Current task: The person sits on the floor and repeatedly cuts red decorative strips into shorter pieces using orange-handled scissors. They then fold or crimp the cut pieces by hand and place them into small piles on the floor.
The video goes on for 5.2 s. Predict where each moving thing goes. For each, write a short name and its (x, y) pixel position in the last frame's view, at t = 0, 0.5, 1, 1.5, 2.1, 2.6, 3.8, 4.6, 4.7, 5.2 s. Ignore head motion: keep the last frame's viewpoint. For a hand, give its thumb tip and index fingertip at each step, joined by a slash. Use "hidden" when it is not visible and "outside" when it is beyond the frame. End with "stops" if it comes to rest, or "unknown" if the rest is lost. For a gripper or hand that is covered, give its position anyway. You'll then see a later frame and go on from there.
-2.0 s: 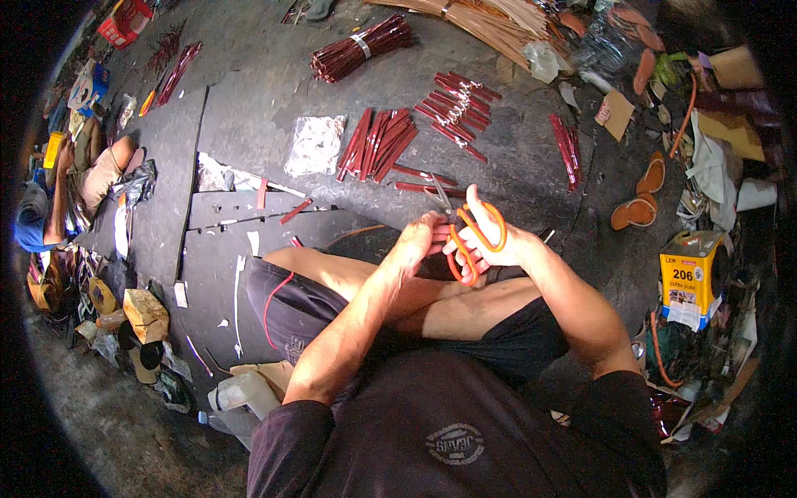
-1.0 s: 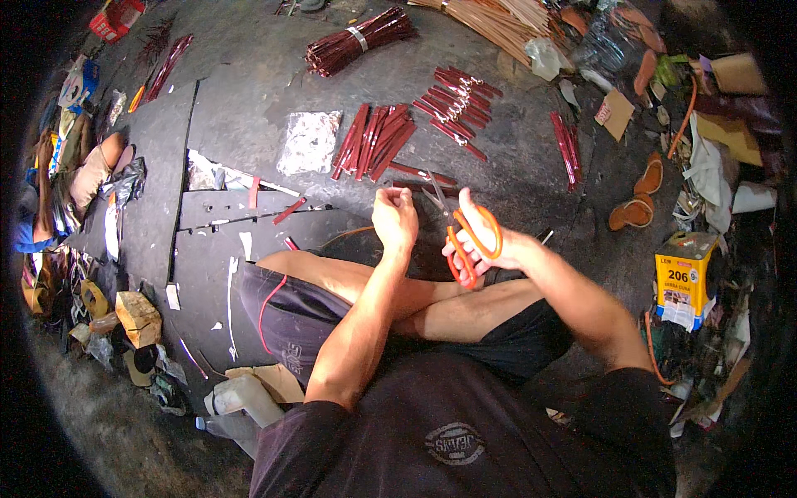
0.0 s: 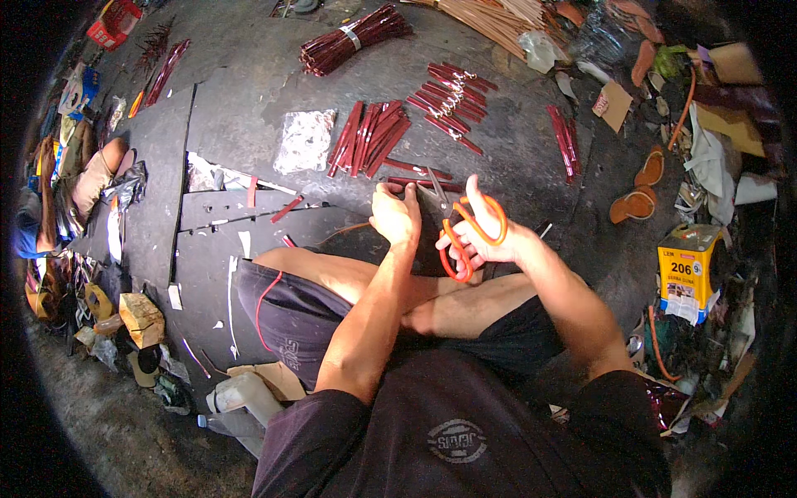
orange-handled scissors: (457, 220) (462, 205) (455, 194) (452, 223) (475, 230) (464, 226) (473, 197) (466, 214) (473, 227) (500, 235)
dark red strip: (420, 183) (420, 183) (420, 183) (420, 183) (420, 183) (420, 183) (420, 183) (420, 183) (425, 194) (333, 139)
left hand: (410, 184)/(395, 190) (446, 209)/(466, 215) (446, 203)/(462, 204) (408, 187)/(397, 194) (413, 183)/(396, 195) (412, 184)/(396, 197) (461, 198)/(480, 199) (424, 210)/(426, 208) (413, 199)/(410, 201) (320, 129)/(320, 144)
right hand: (477, 178)/(442, 249) (469, 151)/(454, 233) (456, 148)/(458, 224) (455, 188)/(444, 248) (500, 194)/(459, 257) (487, 189)/(450, 255) (467, 144)/(479, 225) (469, 175)/(469, 247) (481, 189)/(472, 260) (525, 248)/(497, 257)

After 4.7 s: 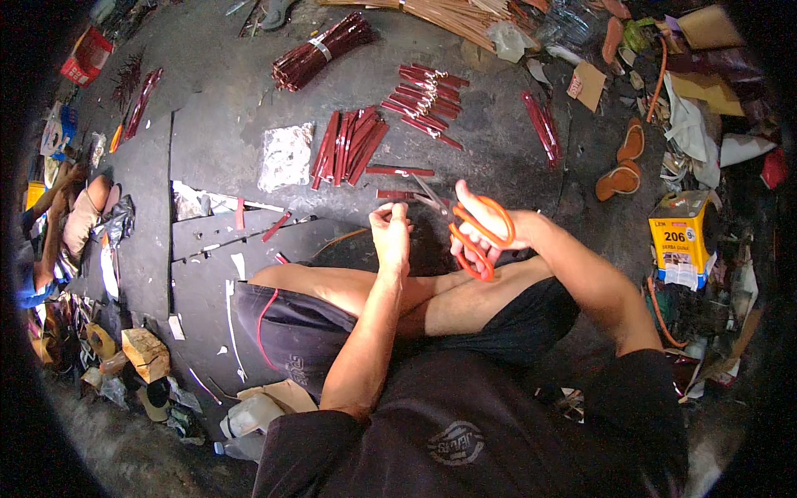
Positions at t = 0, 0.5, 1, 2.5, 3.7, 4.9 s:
orange-handled scissors: (461, 222) (488, 226) (510, 167) stops
dark red strip: (408, 195) (311, 153) (213, 166) (259, 169) (401, 271) (400, 232)
small metal buckle: hidden hidden hidden hidden (413, 251) (403, 207)
left hand: (398, 202)/(395, 205) (298, 145)/(300, 159) (195, 179)/(204, 169) (237, 160)/(248, 146) (395, 250)/(413, 246) (395, 216)/(400, 206)
right hand: (463, 183)/(464, 254) (514, 235)/(488, 248) (386, 146)/(391, 137) (298, 140)/(303, 137) (423, 271)/(417, 235) (419, 222)/(422, 202)

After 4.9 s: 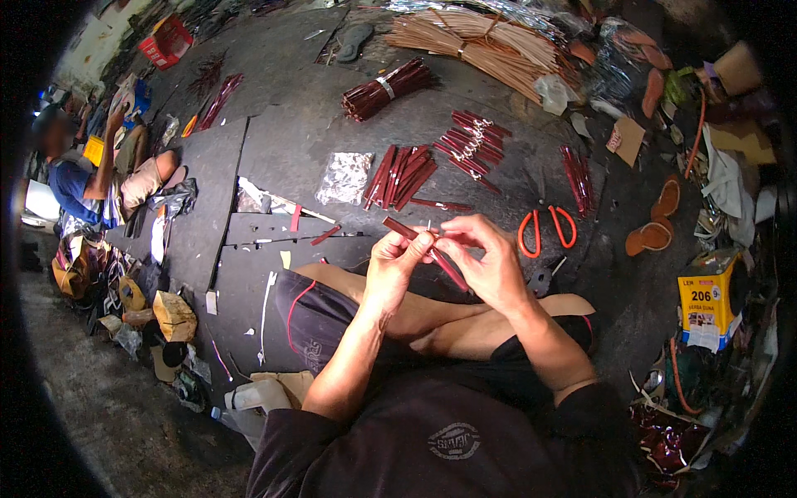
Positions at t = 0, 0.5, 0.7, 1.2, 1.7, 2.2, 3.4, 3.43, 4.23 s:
dark red strip: (427, 250) (423, 229) (424, 229) (426, 229) (432, 234) (428, 230) (431, 252) (431, 252) (430, 244)
small metal buckle: (432, 229) (429, 240) (431, 241) (432, 237) (436, 243) (426, 235) (433, 252) stops
left hand: (426, 236)/(432, 230) (402, 225)/(410, 212) (398, 227)/(411, 214) (408, 233)/(420, 229) (430, 246)/(426, 224) (425, 248)/(413, 227) (426, 262)/(424, 243) stops
right hand: (443, 243)/(449, 227) (448, 248)/(445, 242) (447, 244)/(444, 240) (447, 241)/(445, 235) (446, 247)/(450, 234) (441, 247)/(441, 235) (441, 265)/(447, 249) (441, 265)/(447, 248) (444, 255)/(445, 244)

